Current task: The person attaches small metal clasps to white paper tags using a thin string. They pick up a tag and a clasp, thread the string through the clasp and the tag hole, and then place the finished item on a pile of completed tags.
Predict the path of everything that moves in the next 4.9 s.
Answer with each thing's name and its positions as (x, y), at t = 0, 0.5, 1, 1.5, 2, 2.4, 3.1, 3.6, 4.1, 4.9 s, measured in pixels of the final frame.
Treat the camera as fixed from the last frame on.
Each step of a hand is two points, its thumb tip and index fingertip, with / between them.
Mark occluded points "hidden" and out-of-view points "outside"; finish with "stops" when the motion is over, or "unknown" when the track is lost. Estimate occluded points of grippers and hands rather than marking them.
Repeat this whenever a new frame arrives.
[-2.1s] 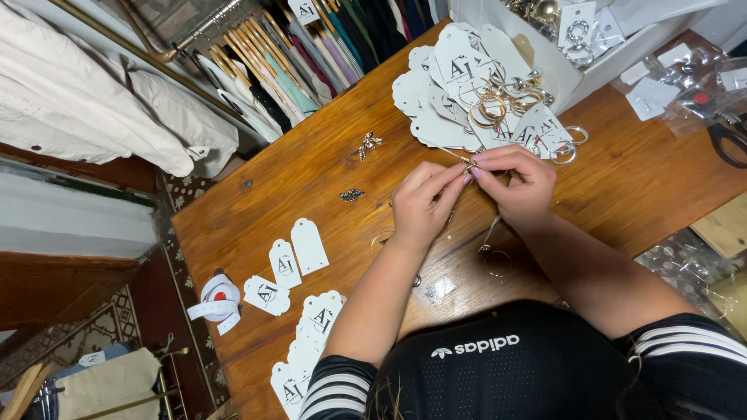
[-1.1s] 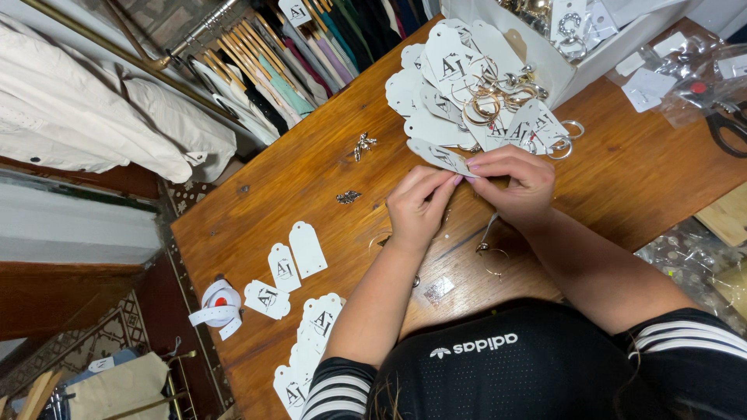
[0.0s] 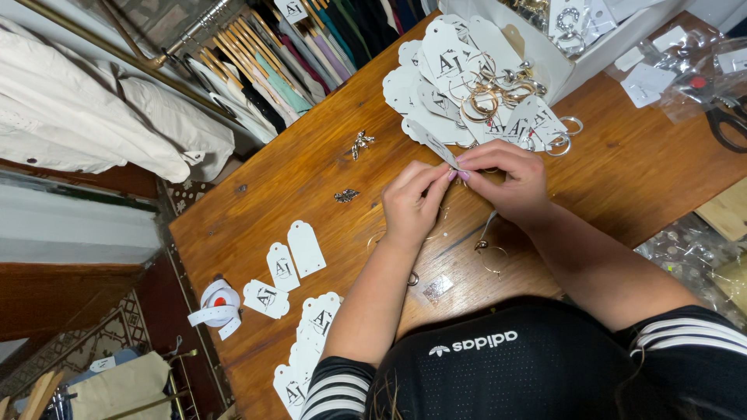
white AJ paper tag: (434, 145) (420, 148) (504, 61) (447, 66) stops
white AJ paper tag: hidden hidden hidden (317, 326) (332, 314) (332, 312) (314, 319) (337, 305) (342, 308) (341, 310)
left hand: (450, 172)/(451, 168) (447, 170)/(445, 170) (368, 203)/(364, 195) (295, 328)/(294, 324) (340, 318)/(312, 306) (344, 315)/(315, 306) (305, 316)/(291, 312) (321, 305)/(313, 296) (354, 310)/(331, 297) (349, 314)/(322, 294)
right hand: (459, 168)/(457, 166) (456, 169)/(453, 164) (505, 72)/(502, 71) (445, 140)/(441, 133) (428, 203)/(433, 194) (431, 196)/(426, 190) (426, 189)/(421, 179) (430, 210)/(426, 206) (431, 193)/(419, 188) (485, 240)/(474, 236)

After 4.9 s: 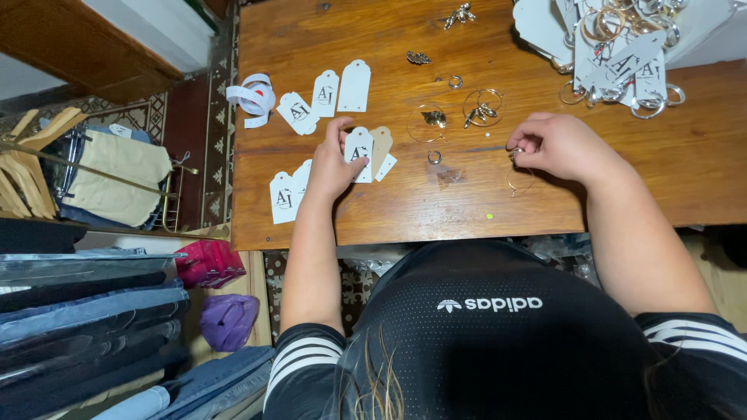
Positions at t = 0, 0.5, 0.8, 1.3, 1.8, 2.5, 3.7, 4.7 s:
white AJ paper tag: (360, 153) (345, 146) (348, 140) (335, 139) (343, 153) (336, 152) (383, 122) (403, 173)
small metal ball earring: (516, 153) (516, 123) hidden hidden hidden hidden hidden hidden
thin gold hoop earring: (521, 178) (521, 178) (521, 178) (521, 178) (489, 175) (466, 113) (415, 143) (432, 148)
left hand: (364, 160)/(351, 128) (342, 142)/(342, 156) (344, 140)/(340, 158) (332, 137)/(333, 151) (336, 155)/(338, 135) (337, 158)/(328, 136) (386, 133)/(351, 108) (427, 156)/(422, 151)
right hand: (521, 159)/(513, 152) (523, 108)/(516, 127) unknown

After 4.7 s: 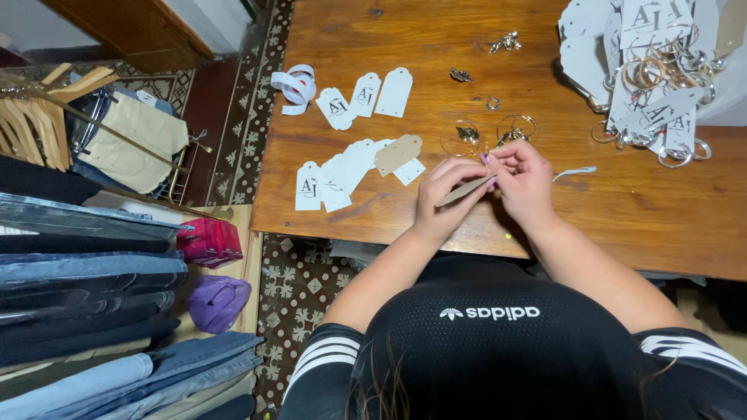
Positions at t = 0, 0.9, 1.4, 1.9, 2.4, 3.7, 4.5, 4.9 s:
white AJ paper tag: (463, 191) (449, 170) (434, 138) (419, 134) (411, 131) (420, 126) (466, 103) (455, 101)
thin gold hoop earring: (489, 171) (489, 173) (456, 166) hidden hidden hidden hidden hidden
thin gold hoop earring: (516, 131) (516, 131) (516, 131) (516, 131) (518, 137) (519, 138) (501, 130) (489, 139)
hoop earring with leaf charms: (512, 134) (512, 134) (512, 134) (512, 134) (512, 134) (519, 128) (519, 123) (519, 120)
left hand: (492, 179)/(489, 174) (477, 171)/(476, 181) (439, 149)/(429, 149) (407, 146)/(415, 121) (407, 155)/(411, 130) (414, 150)/(418, 124) (464, 132)/(468, 109) (453, 128)/(456, 107)
right hand: (490, 155)/(492, 149) (493, 163)/(490, 153) (521, 145)/(518, 137) (518, 113)/(524, 107) (532, 127)/(540, 125) (521, 146)/(534, 139) (515, 122)/(502, 134) (475, 167)/(494, 168)

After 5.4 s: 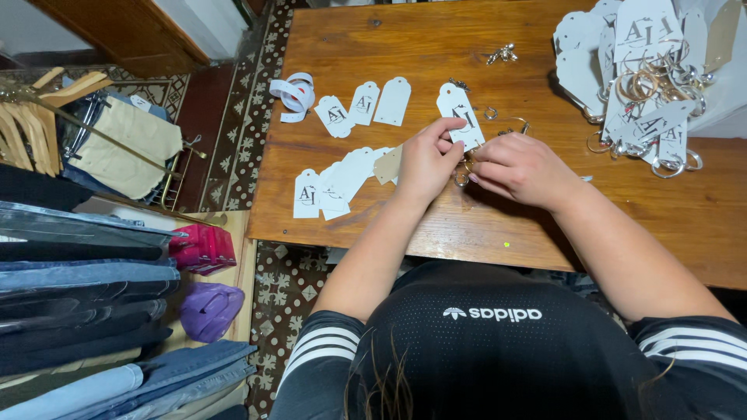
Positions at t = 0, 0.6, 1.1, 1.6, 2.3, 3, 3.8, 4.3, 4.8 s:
white AJ paper tag: (460, 117) (464, 119) (484, 138) (520, 137) (525, 140) (506, 140) (532, 139) (693, 73) (689, 66)
thin gold hoop earring: (470, 161) (475, 163) (484, 162) (483, 166) (490, 173) (499, 173) (509, 179) (652, 117) hidden
left hand: (458, 144)/(462, 125) (461, 147)/(468, 130) (475, 146)/(488, 119) (496, 170)/(501, 153) (492, 174)/(494, 161) (489, 169)/(493, 168) (507, 154)/(510, 165) (481, 144)/(488, 139) (357, 155)/(359, 148)
right hand: (470, 174)/(481, 172) (474, 173)/(488, 173) (489, 173)/(485, 174) (490, 183)/(488, 182) (488, 188)/(486, 186) (498, 165)/(502, 160) (533, 171)/(547, 156) (679, 93)/(686, 100) unknown

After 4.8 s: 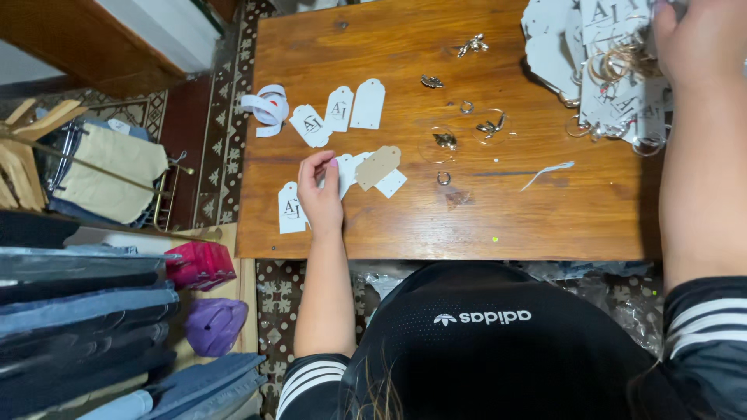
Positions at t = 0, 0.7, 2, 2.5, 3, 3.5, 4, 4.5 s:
white AJ tag with brown back: (377, 167) (377, 162) (376, 130) (427, 153) (432, 155) (408, 145) (417, 144) (439, 127)
small silver hoop earring: (444, 177) (444, 177) (432, 161) (435, 167) (441, 168) (448, 164) (443, 162) (464, 150)
left hand: (334, 162)/(335, 154) (373, 175)/(363, 161) (364, 145)/(371, 129) (429, 167)/(433, 157) (433, 166)/(435, 161) (409, 153)/(409, 146) (419, 151)/(421, 143) (437, 153)/(439, 144)

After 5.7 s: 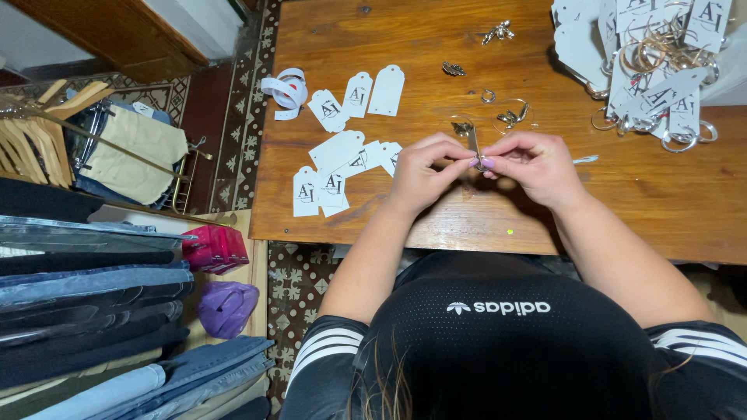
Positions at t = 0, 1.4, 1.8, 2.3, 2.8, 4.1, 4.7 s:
white AJ tag with brown back: (474, 142) (415, 121) (450, 108) (481, 102) (550, 89) (604, 104) (648, 119)
small silver hoop earring: (482, 167) (438, 150) (462, 148) (494, 144) hidden hidden hidden
small silver hoop earring: (488, 96) (481, 102) (468, 136) (535, 118) (555, 125) (617, 141) (651, 159)
left hand: (474, 159)/(476, 156) (425, 139)/(424, 116) (463, 139)/(463, 124) (487, 120)/(489, 119) (557, 110)/(558, 110) (607, 136)/(608, 132) (645, 148)/(633, 150)
right hand: (486, 164)/(486, 153) (484, 107)/(491, 101) (477, 142)/(476, 129) (535, 128)/(536, 116) (556, 134)/(556, 129) (615, 144)/(624, 131) (640, 164)/(647, 152)

